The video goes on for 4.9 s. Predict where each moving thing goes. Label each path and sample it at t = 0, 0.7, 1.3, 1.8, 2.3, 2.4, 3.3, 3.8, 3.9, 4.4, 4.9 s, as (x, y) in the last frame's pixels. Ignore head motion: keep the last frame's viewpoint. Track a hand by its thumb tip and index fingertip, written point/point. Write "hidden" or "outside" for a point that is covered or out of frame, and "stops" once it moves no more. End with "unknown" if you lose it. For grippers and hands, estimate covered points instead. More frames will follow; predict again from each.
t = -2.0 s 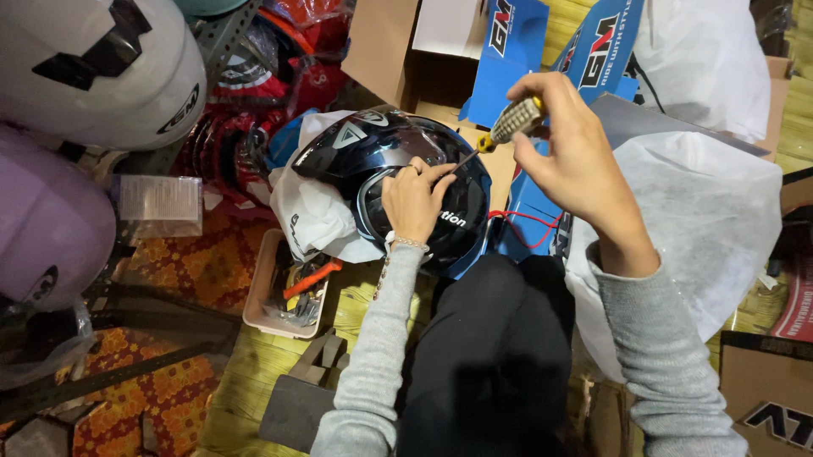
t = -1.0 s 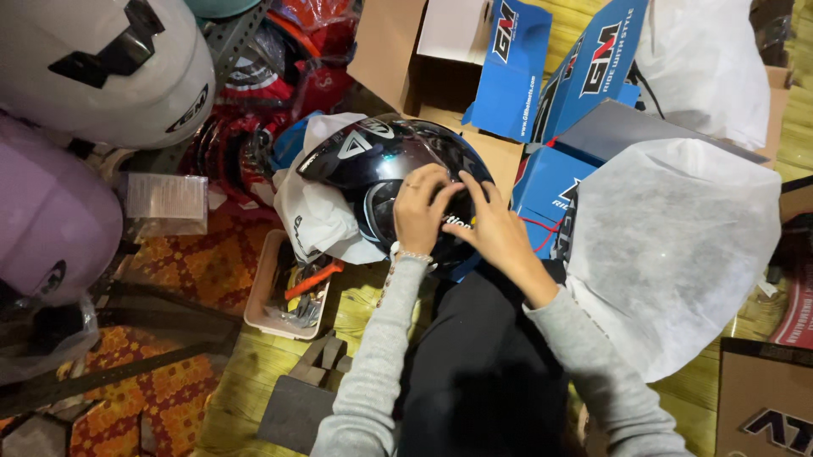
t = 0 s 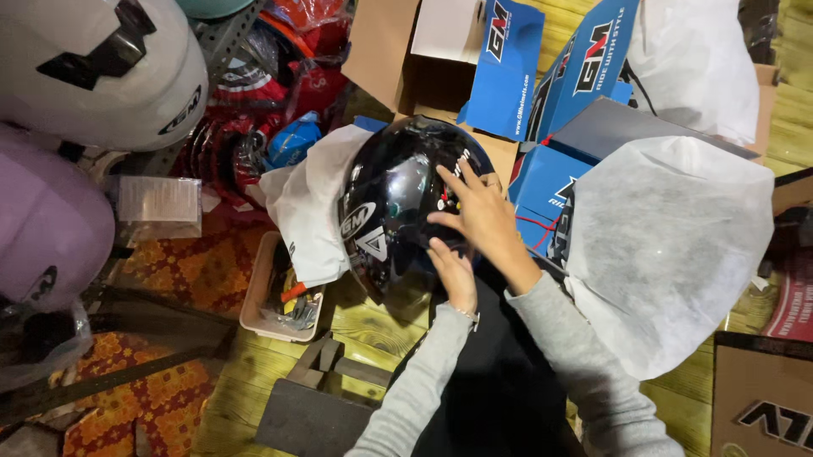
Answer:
glossy black helmet with visor: (413, 203) (418, 204) (411, 202) (417, 204) (417, 198) (416, 197) (423, 186) stops
yellow and black handled screwdriver: (466, 202) (465, 187) hidden hidden (490, 237) (492, 236) hidden hidden hidden hidden hidden
left hand: (431, 240)/(431, 247) (378, 186)/(380, 160) (383, 182)/(383, 155) (415, 223)/(384, 152) (411, 191)/(382, 134) (409, 184)/(380, 131) (436, 216)/(381, 184) (437, 221)/(382, 176) (444, 225)/(392, 177) stops
right hand: (431, 225)/(439, 178) (455, 214)/(428, 171) (434, 216)/(427, 193) (460, 266)/(445, 220) (462, 261)/(461, 209) (465, 260)/(463, 207) (496, 216)/(469, 183) (486, 236)/(466, 194) stops

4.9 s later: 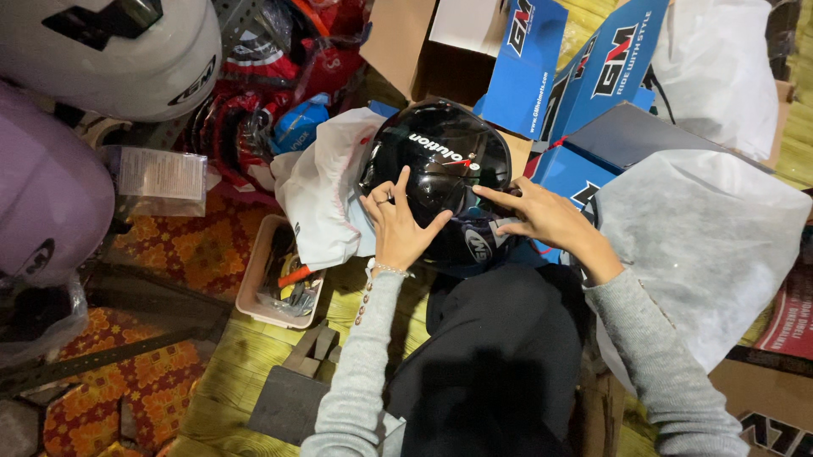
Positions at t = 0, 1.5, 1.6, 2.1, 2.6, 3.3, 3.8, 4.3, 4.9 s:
yellow and black handled screwdriver: hidden (450, 181) (459, 186) (496, 240) (465, 180) (474, 178) (483, 177) (465, 176) hidden
left hand: (454, 223)/(408, 176) (451, 233)/(403, 183) (454, 228)/(407, 185) (449, 234)/(405, 184) (455, 229)/(413, 182) (447, 231)/(420, 183) stops
right hand: (499, 241)/(480, 197) (455, 145)/(452, 138) (471, 153)/(465, 143) (414, 220)/(414, 209) (437, 191)/(439, 187) (426, 195)/(433, 192) (546, 117)/(511, 172) (527, 136)/(489, 181) (437, 191)/(436, 191)

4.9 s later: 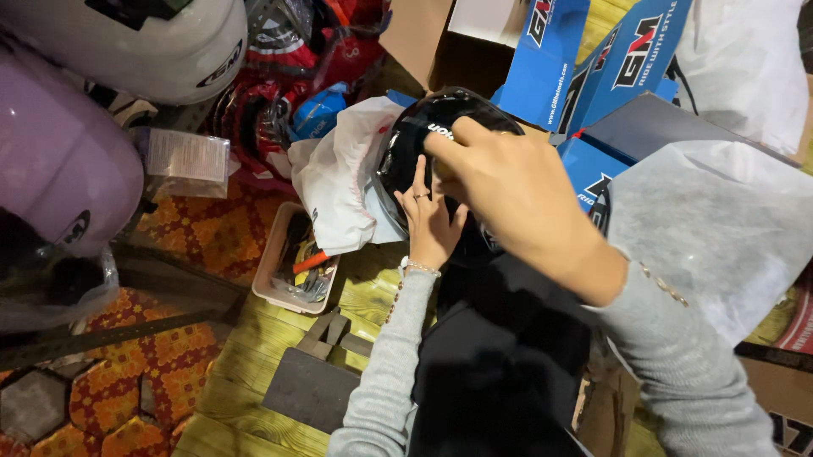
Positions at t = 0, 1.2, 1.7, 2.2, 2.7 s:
left hand: (465, 213)/(441, 171) (472, 198)/(436, 165) stops
right hand: (459, 173)/(458, 172) (426, 147)/(478, 141) (423, 143)/(478, 148) (439, 176)/(483, 156) (452, 164)/(475, 143)

